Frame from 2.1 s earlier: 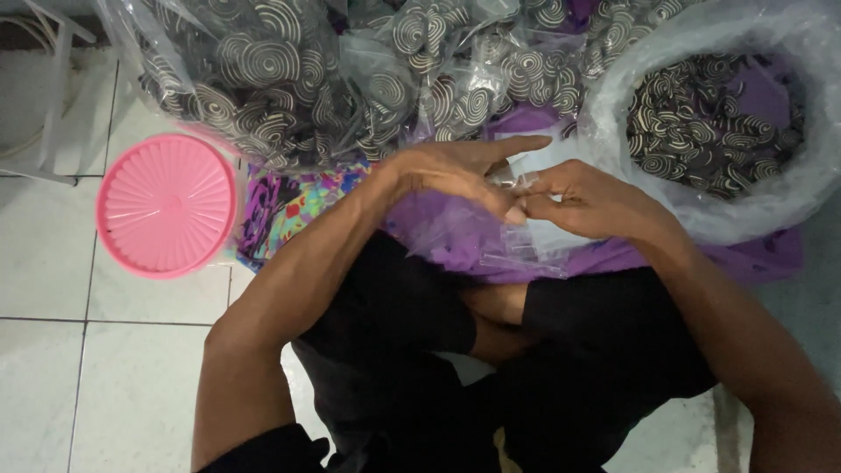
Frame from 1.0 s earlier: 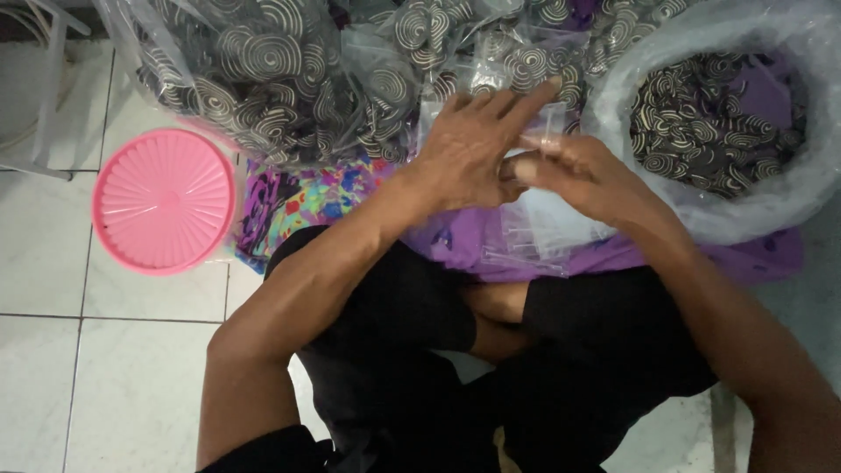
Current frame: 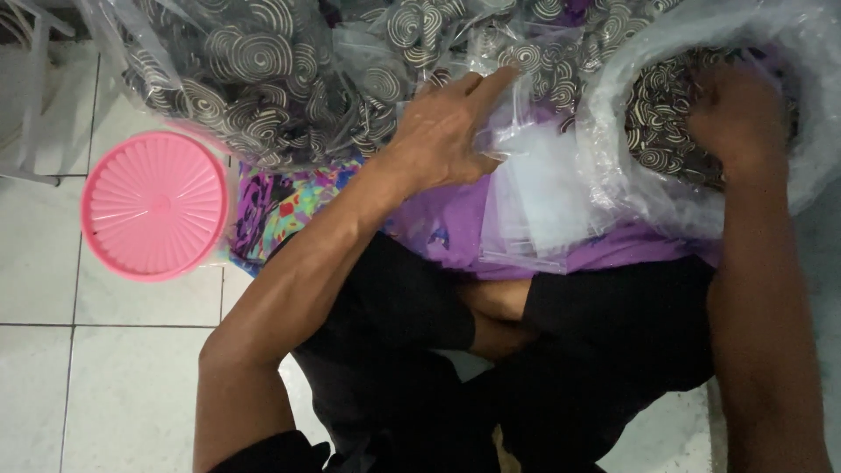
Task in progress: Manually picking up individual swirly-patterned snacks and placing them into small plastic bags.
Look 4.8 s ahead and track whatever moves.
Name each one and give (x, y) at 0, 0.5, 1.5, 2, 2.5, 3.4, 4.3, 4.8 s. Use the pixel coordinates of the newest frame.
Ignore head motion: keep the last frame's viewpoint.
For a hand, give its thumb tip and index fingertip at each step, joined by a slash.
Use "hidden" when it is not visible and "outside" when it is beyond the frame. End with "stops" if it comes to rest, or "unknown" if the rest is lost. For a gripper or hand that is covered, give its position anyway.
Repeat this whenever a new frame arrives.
small clear plastic bag: (498, 122) (502, 128) (501, 133) (504, 134) (504, 134) (524, 134) (525, 137) (526, 128)
dark swirl-patterned snack: hidden hidden hidden hidden (675, 124) (581, 122) hidden hidden
left hand: (514, 166)/(511, 68) (503, 175)/(516, 81) (505, 176)/(518, 86) (506, 183)/(518, 90) (503, 184)/(522, 90) (530, 181)/(540, 72) stops
right hand: (711, 102)/(703, 95) (710, 108)/(728, 88) (689, 88)/(691, 64) (697, 93)/(693, 81) (665, 124)/(675, 111) (592, 106)/(602, 99) (538, 160)/(531, 124) (665, 167)/(660, 170)

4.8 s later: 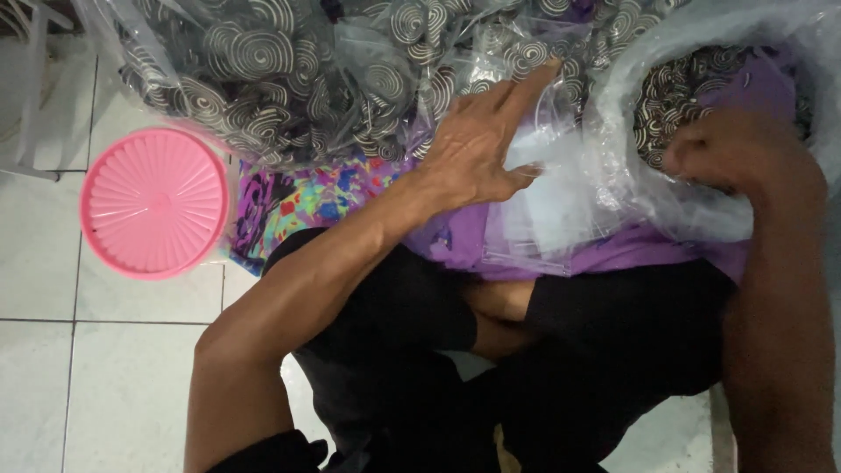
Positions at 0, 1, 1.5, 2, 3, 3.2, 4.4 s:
small clear plastic bag: (534, 127) (533, 131) (532, 132) (538, 140) (537, 138) (537, 137) (536, 145)
left hand: (540, 178)/(551, 66) (538, 179)/(552, 74) (544, 182)/(550, 73) (545, 189)/(557, 81) (544, 190)/(557, 84) (543, 189)/(556, 84) (541, 196)/(558, 95)
right hand: (674, 168)/(668, 170) (660, 160)/(668, 150) (695, 114)/(694, 118) (581, 140)/(567, 126) (713, 91)/(726, 57) (698, 51)/(735, 24) (717, 73)/(729, 54)

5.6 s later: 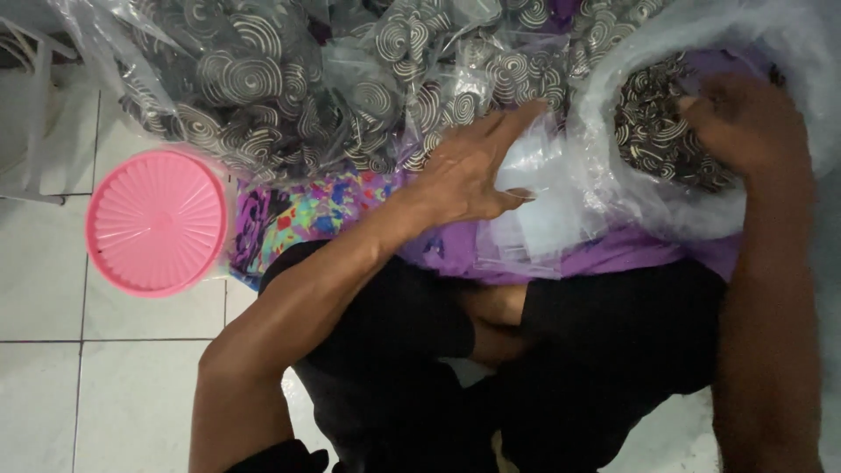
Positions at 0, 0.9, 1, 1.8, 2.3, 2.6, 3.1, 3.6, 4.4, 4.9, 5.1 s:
small clear plastic bag: (523, 154) (562, 181) (563, 179) (556, 175) (554, 173) (556, 173) (553, 163) (555, 162) (555, 159) (555, 152) (554, 150)
left hand: (530, 205)/(541, 105) (572, 227)/(580, 130) (571, 226)/(581, 126) (576, 203)/(567, 127) (576, 203)/(564, 130) (566, 213)/(570, 128) (574, 195)/(567, 118) (573, 191)/(566, 122) (573, 193)/(564, 119) (570, 196)/(568, 105) (570, 194)/(566, 102)
right hand: (684, 99)/(703, 86) (697, 100)/(694, 87) (693, 99)/(699, 94) (675, 101)/(688, 117) (714, 91)/(706, 96) (680, 95)/(684, 86) (654, 102)/(670, 86) (693, 118)/(703, 108) (677, 102)/(677, 96) (669, 108)/(684, 92) (669, 105)/(684, 91)

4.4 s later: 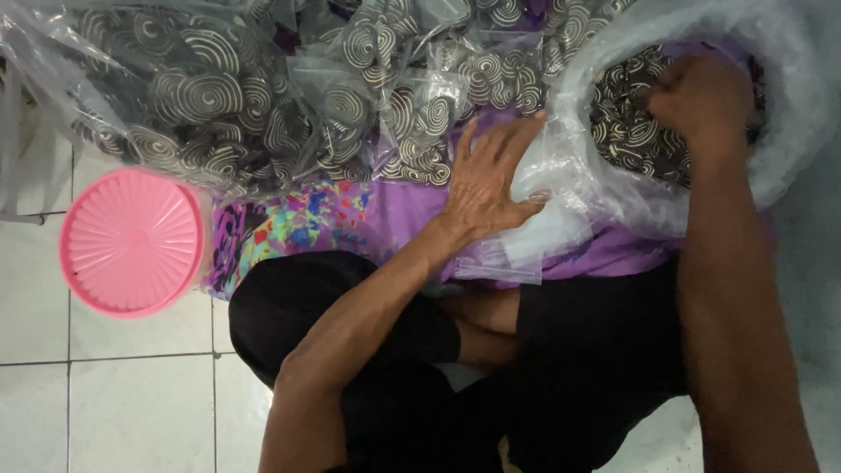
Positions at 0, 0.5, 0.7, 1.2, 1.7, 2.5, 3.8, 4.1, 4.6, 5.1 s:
small clear plastic bag: (532, 162) (532, 153) (532, 152) (530, 148) (531, 150) (527, 160) (544, 145) (542, 143) stops
dark swirl-patterned snack: hidden hidden hidden (668, 85) (538, 159) hidden hidden hidden hidden hidden
left hand: (551, 195)/(538, 120) (550, 197)/(542, 106) (550, 195)/(541, 103) (548, 191)/(537, 103) (547, 195)/(537, 101) (547, 191)/(525, 108) (558, 183)/(554, 92) (558, 183)/(551, 91) (556, 180)/(549, 89) (564, 170)/(545, 91)
right hand: (658, 95)/(657, 89) (649, 102)/(664, 85) (649, 99)/(664, 84) (666, 81)/(674, 77) (554, 147)/(551, 136) (619, 116)/(624, 113) (587, 143)/(596, 107) (588, 153)/(596, 103) (588, 143)/(603, 80) (624, 114)/(608, 91)

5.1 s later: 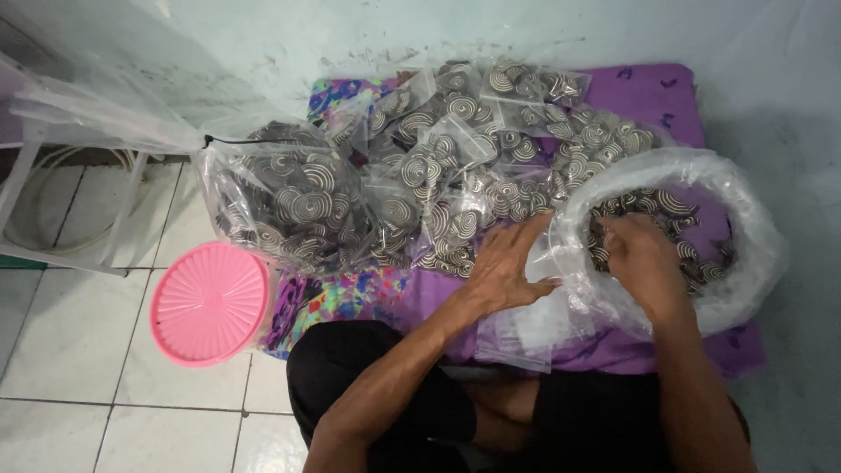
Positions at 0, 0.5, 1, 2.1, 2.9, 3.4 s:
right hand: (615, 236)/(601, 217) (560, 246)/(561, 235) (561, 269)/(553, 256) (674, 252)/(660, 214) (691, 237)/(684, 221) (607, 221)/(601, 215)

